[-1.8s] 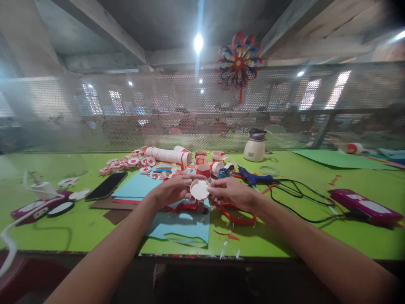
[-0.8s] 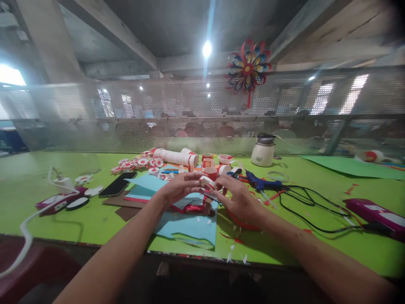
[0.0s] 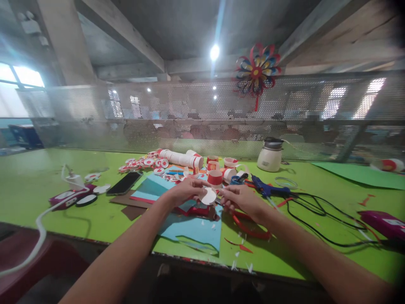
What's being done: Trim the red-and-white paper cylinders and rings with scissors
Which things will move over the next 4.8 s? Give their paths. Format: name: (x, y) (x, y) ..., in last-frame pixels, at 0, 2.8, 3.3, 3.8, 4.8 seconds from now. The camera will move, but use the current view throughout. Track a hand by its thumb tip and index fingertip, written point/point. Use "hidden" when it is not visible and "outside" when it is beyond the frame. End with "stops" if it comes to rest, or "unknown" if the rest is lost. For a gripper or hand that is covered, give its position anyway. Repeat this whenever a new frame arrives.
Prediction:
white paper cup-bottom disc: (208, 197) (190, 193) stops
left hand: (209, 193)/(215, 188) (173, 175)/(174, 172) unknown

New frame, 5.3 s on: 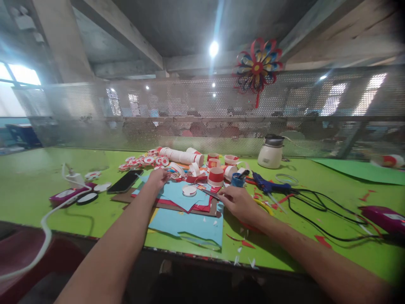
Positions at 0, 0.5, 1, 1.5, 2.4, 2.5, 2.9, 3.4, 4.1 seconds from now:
curled white paper strip: (176, 167) (181, 178) stops
left hand: (167, 164)/(168, 166) (168, 161)/(169, 158) (194, 184)/(193, 183) (192, 200)/(198, 184) (193, 200)/(195, 190) (193, 200)/(195, 191) (195, 201)/(197, 186) (200, 185)/(194, 185) (197, 189)/(194, 187)

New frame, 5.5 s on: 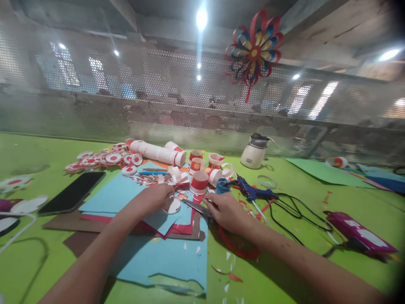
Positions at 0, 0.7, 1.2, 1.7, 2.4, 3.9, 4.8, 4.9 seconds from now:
left hand: (173, 195)/(173, 200) (233, 274)/(240, 219) (223, 250)/(240, 220) (219, 229)/(225, 198) (207, 204)/(209, 183) (165, 173)/(169, 170) (158, 171)/(159, 164) (156, 170)/(155, 162)

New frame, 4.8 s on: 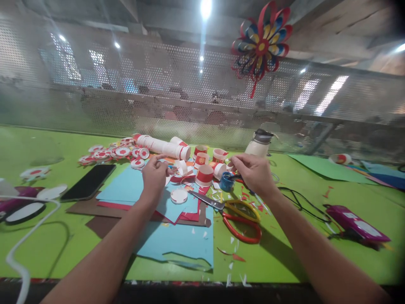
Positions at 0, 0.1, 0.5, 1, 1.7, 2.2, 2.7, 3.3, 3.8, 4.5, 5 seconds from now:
red paper strip: hidden hidden hidden hidden (202, 174) (209, 181) (208, 182) (210, 183) (214, 192) (176, 161) (178, 181)
curled white paper strip: (167, 180) (167, 180) (167, 180) (169, 162) hidden hidden hidden (164, 174) (164, 174) hidden hidden
left hand: (168, 163)/(168, 157) (166, 163)/(165, 155) (164, 164)/(164, 156) (175, 174)/(173, 177) (193, 178)/(194, 172) (196, 181)/(204, 172) (200, 182)/(196, 182) (203, 184)/(198, 183) (211, 190)/(208, 193) (175, 162)/(171, 163) (172, 168)/(173, 162)
right hand: (234, 159)/(228, 162) (232, 159)/(227, 163) (214, 164)/(213, 170) (214, 178)/(212, 183) (217, 173)/(212, 177) (218, 177)/(218, 182) (218, 178)/(215, 183) (222, 179)/(218, 179) (236, 218)/(224, 210) (235, 211)/(228, 200) (227, 214)/(215, 203)

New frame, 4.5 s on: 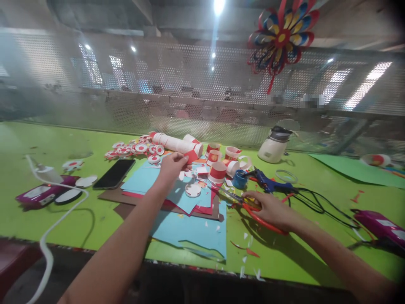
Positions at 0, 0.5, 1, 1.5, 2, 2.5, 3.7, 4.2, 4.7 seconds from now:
red paper strip: (190, 157) (192, 176) (197, 172) (201, 168) (205, 164) (205, 166) (225, 181) (221, 186) (215, 161)
scissors with orange and yellow handles: (240, 201) (233, 195) (230, 188) (236, 184) (236, 182) (236, 182) (242, 178) stops
left hand: (190, 157)/(186, 158) (186, 164)/(187, 158) (198, 179)/(198, 180) (200, 181)/(201, 180) (203, 170)/(202, 174) (207, 170)/(206, 166) (229, 184)/(231, 174) (225, 184)/(224, 180) (214, 164)/(212, 161)
right hand: (249, 208)/(242, 197) (241, 210)/(228, 199) (235, 199)/(228, 196) (242, 199)/(238, 196) (242, 197)/(236, 192) (241, 197)/(231, 186) (234, 188)/(235, 175) (241, 190)/(238, 177) (241, 194)/(235, 177)

